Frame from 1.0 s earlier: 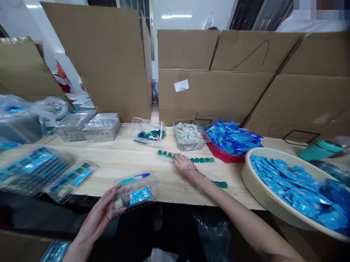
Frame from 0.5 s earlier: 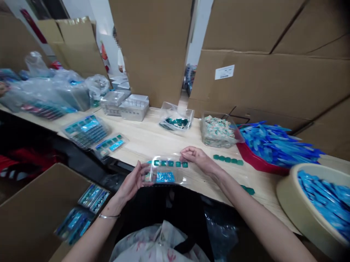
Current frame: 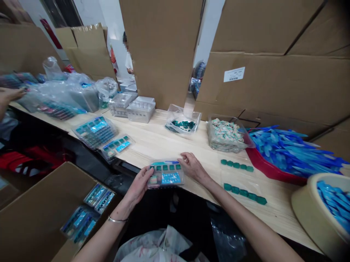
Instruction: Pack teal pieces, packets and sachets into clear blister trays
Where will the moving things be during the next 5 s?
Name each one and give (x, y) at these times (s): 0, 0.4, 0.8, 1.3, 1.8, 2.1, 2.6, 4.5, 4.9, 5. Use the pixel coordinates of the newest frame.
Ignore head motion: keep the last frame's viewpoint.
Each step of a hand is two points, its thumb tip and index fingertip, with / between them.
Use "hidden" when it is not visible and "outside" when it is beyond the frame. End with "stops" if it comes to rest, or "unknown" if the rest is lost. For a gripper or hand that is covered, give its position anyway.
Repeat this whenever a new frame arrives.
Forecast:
filled clear blister tray: (166, 175) (145, 166) (119, 145) (114, 148) (117, 147) stops
clear blister lid with five teal pieces: (166, 168) (143, 158) (117, 141) (112, 143) hidden hidden hidden (115, 142) stops
clear blister tray: hidden hidden hidden hidden hidden hidden hidden hidden (180, 87) (187, 95)
left hand: (154, 170)/(156, 168) (127, 162)/(130, 165) (103, 143)/(106, 153) unknown
right hand: (179, 161)/(179, 158) (155, 149)/(156, 147) (127, 131)/(128, 136) (126, 136)/(128, 135) (285, 157)/(269, 153) outside/(348, 201) (313, 205)/(297, 191) unknown

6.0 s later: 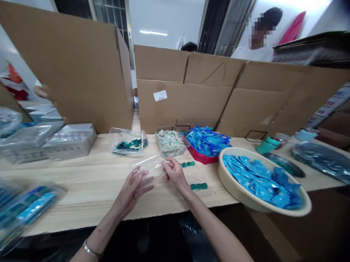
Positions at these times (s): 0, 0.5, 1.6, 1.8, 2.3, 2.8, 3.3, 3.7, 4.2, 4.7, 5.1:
clear blister tray: (150, 170) (165, 167) (168, 166) (168, 165) (167, 167) (168, 168) (168, 169) (166, 165) (156, 162) (150, 177) (146, 181)
blue and teal stick: hidden hidden hidden hidden (170, 158) (168, 159) (169, 160) (167, 158) (159, 154) (151, 166) (150, 169)
light blue patterned sachet: hidden hidden hidden hidden hidden hidden hidden (171, 166) (159, 165) (153, 180) (150, 185)
left hand: (138, 172)/(140, 166) (153, 165)/(152, 160) (155, 162)/(157, 161) (154, 161)/(156, 161) (154, 161)/(158, 161) (155, 164)/(158, 162) (155, 164)/(159, 162) (154, 162)/(157, 161) (146, 157)/(149, 157) (135, 173)/(139, 172) (135, 171)/(137, 172)
right hand: (163, 161)/(165, 159) (211, 169)/(206, 167) (199, 135)/(200, 132) (199, 133)/(200, 131) (183, 158)/(175, 156) (223, 156)/(219, 156) (252, 161)/(248, 161) (177, 164)/(174, 163) (191, 165)/(189, 165) (188, 173)/(187, 173) (162, 132)/(158, 132)

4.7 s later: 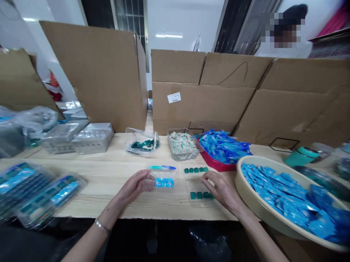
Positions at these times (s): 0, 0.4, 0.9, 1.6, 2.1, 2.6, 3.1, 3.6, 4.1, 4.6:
clear blister tray: (161, 179) (157, 182) (172, 172) (170, 170) stops
blue and teal stick: (162, 168) (161, 171) (176, 163) (173, 161) stops
light blue patterned sachet: (164, 183) (160, 187) (175, 176) (173, 174) stops
left hand: (147, 173)/(150, 172) (146, 171)/(149, 173) (163, 164)/(164, 164) stops
right hand: (201, 179)/(199, 179) (175, 134)/(171, 134) (180, 136)/(178, 136) (173, 136)/(173, 137) (174, 134)/(173, 135) unknown

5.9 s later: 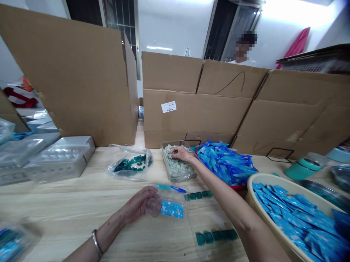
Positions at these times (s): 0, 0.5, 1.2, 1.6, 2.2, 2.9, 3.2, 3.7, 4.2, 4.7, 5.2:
clear blister tray: (167, 203) (168, 199) (164, 197) (164, 196) (165, 198) (166, 202) (166, 201) (165, 196) stops
light blue patterned sachet: (172, 210) (173, 205) hidden hidden hidden (173, 208) (172, 209) (172, 206) (173, 204) (174, 202) (172, 201)
small white and teal packet: (171, 153) (174, 153) (153, 202) (153, 202) (153, 206) (153, 206) (153, 206) (154, 204) (154, 203) stops
right hand: (173, 156)/(170, 155) (171, 157)/(172, 155) (155, 201)/(153, 203) (157, 199)/(154, 203) (155, 204)/(150, 205) unknown

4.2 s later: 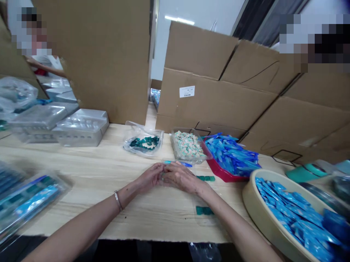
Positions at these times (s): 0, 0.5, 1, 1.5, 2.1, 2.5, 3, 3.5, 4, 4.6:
clear blister lid with five teal pieces: (209, 211) (209, 211) (209, 211) (209, 211) (209, 211) (213, 212) (218, 232) (186, 172) (183, 173) (157, 184)
clear blister tray: (175, 173) (178, 174) (177, 173) (177, 173) (178, 173) (177, 175) (177, 175) (179, 187) (179, 185) (157, 201)
blue and teal stick: (179, 164) (179, 164) (178, 163) (179, 164) (180, 164) (179, 166) (179, 166) hidden hidden (159, 182)
light blue patterned sachet: (182, 180) (182, 179) (181, 178) (182, 178) (183, 179) (181, 180) (181, 181) (184, 191) (183, 189) (163, 205)
small white and teal packet: (166, 177) (166, 176) (165, 176) (165, 177) (166, 176) (165, 177) (165, 177) (167, 183) (165, 182) (140, 207)
left hand: (163, 166)/(168, 167) (165, 166)/(169, 166) (164, 165)/(167, 166) (164, 167)/(168, 167) (165, 168)/(169, 167) (165, 169)/(168, 167) (164, 169)/(167, 168) (166, 173)/(170, 173) (166, 169)/(171, 172) (139, 190)/(147, 189)
right hand: (166, 178)/(168, 180) (181, 134)/(180, 134) (182, 134)/(180, 133) (168, 174)/(168, 176) (192, 144)/(189, 137) (217, 215)/(211, 193) (238, 248)/(224, 228) (195, 176)/(191, 168) (195, 171)/(197, 163) (173, 181)/(171, 170)

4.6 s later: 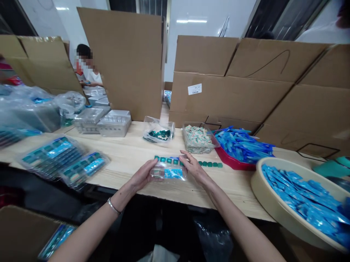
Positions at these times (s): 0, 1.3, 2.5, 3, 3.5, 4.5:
clear blister lid with five teal pieces: (170, 161) (78, 164) hidden hidden hidden hidden
clear blister tray: (169, 171) (81, 170) hidden hidden hidden hidden
blue and teal stick: (171, 158) (79, 158) hidden hidden hidden hidden
light blue patterned sachet: (174, 174) (89, 167) hidden hidden hidden hidden
clear blister tray: hidden hidden hidden hidden (144, 103) (186, 163)
left hand: (157, 161)/(162, 162) (64, 169)/(67, 172) unknown
right hand: (181, 157)/(181, 152) (96, 152)/(98, 153) unknown

